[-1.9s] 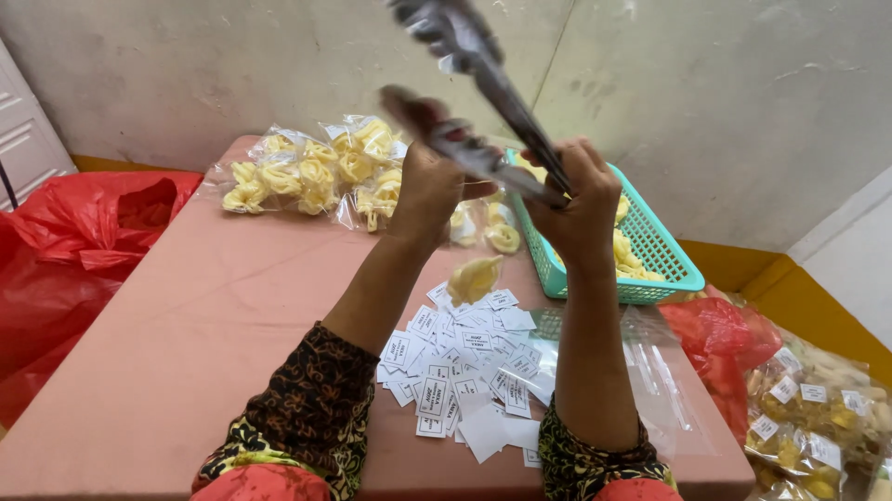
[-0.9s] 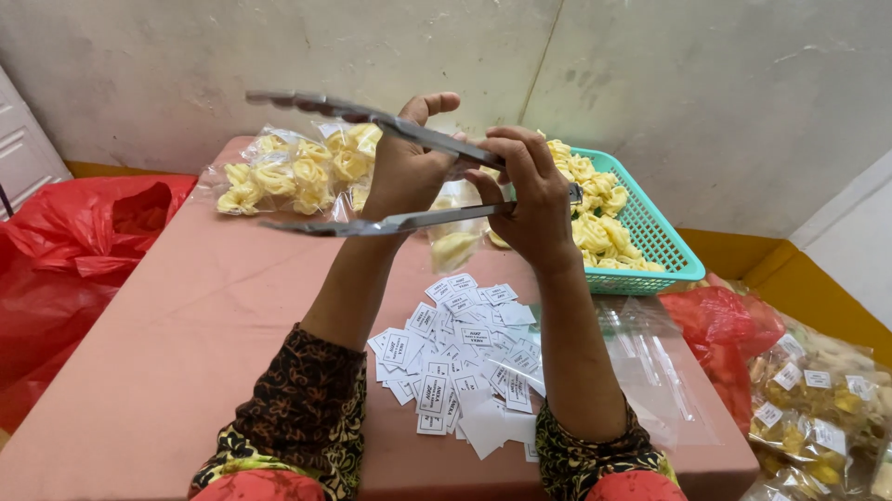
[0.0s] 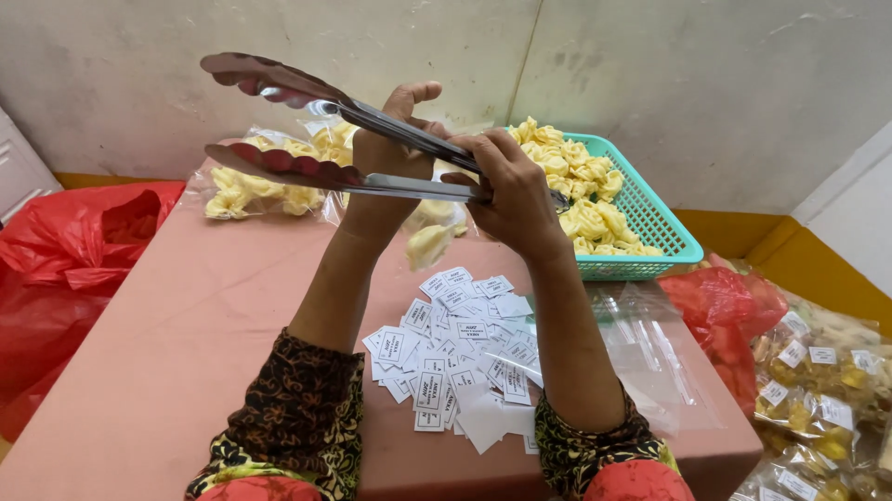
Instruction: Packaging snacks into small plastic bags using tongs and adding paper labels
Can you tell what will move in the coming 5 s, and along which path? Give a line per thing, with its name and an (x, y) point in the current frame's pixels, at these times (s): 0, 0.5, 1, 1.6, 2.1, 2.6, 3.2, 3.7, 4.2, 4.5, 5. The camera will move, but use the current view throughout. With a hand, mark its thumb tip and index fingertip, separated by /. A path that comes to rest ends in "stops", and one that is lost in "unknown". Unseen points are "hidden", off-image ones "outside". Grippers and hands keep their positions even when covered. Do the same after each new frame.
metal tongs: (383, 153) (378, 147) (421, 127) (528, 129) (660, 83) (688, 240) (664, 233) (658, 227) (656, 293) (624, 283) (586, 233)
small clear plastic bag with crackers: (436, 223) (432, 231) (424, 234) (461, 252) (409, 242) (412, 252) (420, 259) (416, 256) (424, 258) (427, 261) (419, 253)
yellow curly cracker: hidden hidden hidden hidden hidden hidden hidden (537, 185) (507, 245) (486, 241) (437, 225)
left hand: (435, 128)/(438, 92) (437, 148)/(439, 103) (459, 151)/(463, 116) (480, 308)/(477, 218) (412, 291)/(405, 257) (416, 290)/(396, 260) (424, 301)/(404, 253) (420, 298)/(404, 250) (425, 299)/(407, 245) (430, 297)/(410, 245) (435, 297)/(404, 247)
right hand: (449, 173)/(455, 148) (486, 196)/(472, 177) (446, 220)/(458, 213) (486, 192)/(486, 178) (636, 108)/(653, 106) (657, 249)/(671, 223) (615, 229)/(643, 231) (711, 267)/(707, 242) (740, 334)/(699, 300) (712, 316)/(671, 289) (676, 251)/(640, 235)

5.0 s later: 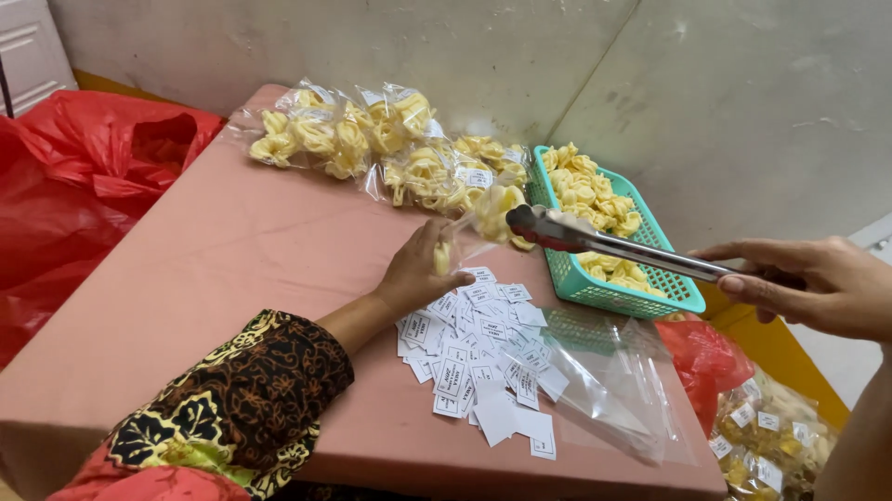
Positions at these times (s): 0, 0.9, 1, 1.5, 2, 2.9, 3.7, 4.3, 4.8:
metal tongs: (641, 252) (635, 232) (639, 223) (633, 200) (601, 219) (651, 150) (509, 183) (538, 180) (516, 188)
small clear plastic bag with crackers: (467, 237) (459, 227) (462, 224) (461, 217) (462, 222) (466, 233) (455, 267) (467, 252) (462, 237)
yellow curly cracker: (499, 213) (486, 203) (491, 198) (487, 187) (476, 207) (480, 214) (453, 278) (467, 261) (461, 237)
left hand: (474, 281)/(452, 227) (469, 268)/(438, 207) (473, 271)/(440, 208) (479, 262)/(445, 215) (476, 257)/(454, 212) (466, 249)/(480, 221) (473, 233)/(475, 231) (489, 266)/(488, 241) (487, 262)/(484, 214)
right hand: (727, 284)/(689, 264) (717, 240)/(697, 254) (724, 227)/(706, 248) (712, 211)/(724, 243) (667, 239)/(676, 256) (682, 219)/(666, 232) (479, 233)/(491, 230) (492, 221)/(504, 221) (482, 229)/(486, 235)

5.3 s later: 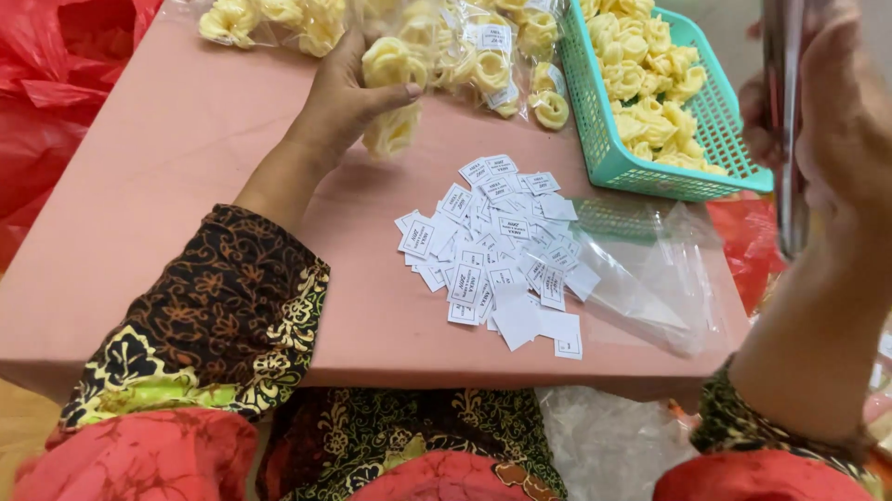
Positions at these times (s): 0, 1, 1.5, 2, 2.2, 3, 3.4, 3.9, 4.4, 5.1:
metal tongs: (783, 97) (648, 273) (629, 262) (688, 261) (738, 229) (678, 182) (653, 181) (674, 177) (788, 17) (633, 14)
small clear plastic bag with crackers: (400, 70) (433, 100) (436, 102) (470, 111) (482, 122) (524, 167) (521, 166) (519, 157) (475, 86) (503, 106)
yellow curly cracker: (393, 65) (426, 112) (427, 116) (440, 132) (445, 143) (475, 169) (478, 169) (477, 164) (470, 113) (502, 139)
white paper label: (513, 228) (513, 228) (510, 218) (542, 206) (602, 146) (520, 168) (517, 172) (546, 148) (480, 29) (488, 26)
left hand: (421, 93)/(399, 53) (439, 145)/(428, 110) (442, 149)/(430, 116) (442, 164)/(443, 130) (448, 179)/(449, 137) (473, 206)/(488, 158) (478, 206)/(490, 157) (490, 194)/(495, 152) (480, 124)/(492, 87) (475, 109)/(479, 90)
right hand: (835, 38)/(761, 46) (698, 305)/(700, 267) (694, 291)/(686, 261) (756, 307)/(751, 271) (802, 293)/(809, 250) (780, 222)/(773, 180) (752, 221)/(741, 179) (746, 213)/(750, 157) (683, 177)/(672, 145) (526, 110)/(535, 106)

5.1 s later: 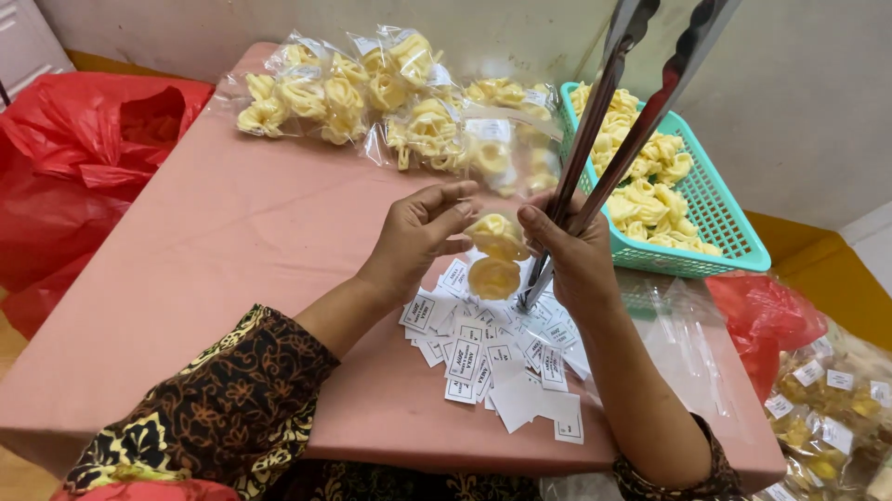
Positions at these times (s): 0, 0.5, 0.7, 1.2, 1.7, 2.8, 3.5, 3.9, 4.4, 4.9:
metal tongs: (613, 132) (615, 132) (601, 133) (726, 149) (725, 127) (569, 142) (797, 183) (796, 207) outside outside
small clear plastic bag with crackers: (499, 206) (506, 215) (494, 211) (518, 259) (537, 257) (544, 206) (573, 132) (602, 161) (602, 161) hidden
yellow curly cracker: (498, 235) (504, 244) (492, 238) (526, 241) (536, 235) (550, 199) (578, 129) (609, 160) (609, 160) hidden
left hand: (473, 207)/(478, 189) (476, 205)/(478, 196) (465, 192)/(464, 187) (476, 205)/(499, 220) (495, 228)/(498, 216) (528, 238)/(506, 203) (564, 126)/(523, 108) (593, 197)/(572, 164) outside outside
right hand: (521, 208)/(529, 204) (526, 212)/(533, 201) (518, 220)/(525, 199) (561, 223)/(567, 225) (561, 205)/(577, 212) (545, 210)/(548, 213) (768, 175)/(724, 182) (800, 181)/(750, 184) outside outside

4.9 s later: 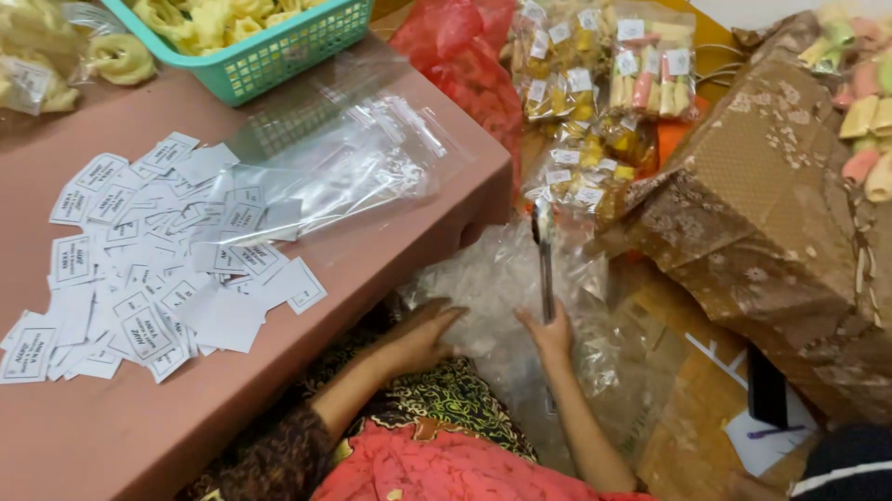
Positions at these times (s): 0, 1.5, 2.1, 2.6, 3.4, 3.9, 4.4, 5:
metal tongs: (546, 285) hidden outside outside outside outside outside outside
right hand: (515, 306)/(552, 296) outside outside outside outside outside outside outside

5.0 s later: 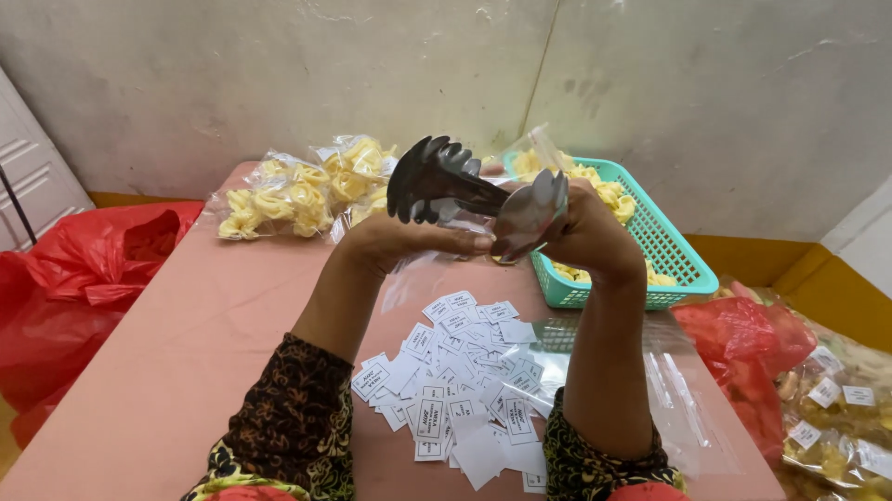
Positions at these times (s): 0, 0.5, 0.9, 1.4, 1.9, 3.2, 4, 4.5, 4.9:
metal tongs: (488, 202) (684, 132) (682, 192) (655, 249) (667, 241) (823, 323) (813, 285) (762, 220) (726, 137)
small clear plastic bag: (509, 167) (404, 135) (421, 149) (442, 168) (437, 166) (464, 256) (518, 223) (504, 214) (488, 217)
yellow curly cracker: hidden hidden hidden (515, 203) (530, 189) (565, 275) (467, 247) (388, 247) (412, 208)
left hand: (493, 252)/(498, 193) (398, 207)/(404, 146) (409, 210)/(411, 149) (418, 228)/(418, 154) (416, 222)/(414, 145) (424, 308)/(488, 259) (507, 272)/(509, 179) (497, 267)/(504, 190) (488, 244)/(517, 199)
right hand: (508, 224)/(540, 238) (680, 160)/(681, 186) (660, 200)/(677, 183) (629, 248)/(646, 235) (702, 275)/(715, 306) outside outside (883, 258)/(841, 167) (845, 174)/(810, 50)

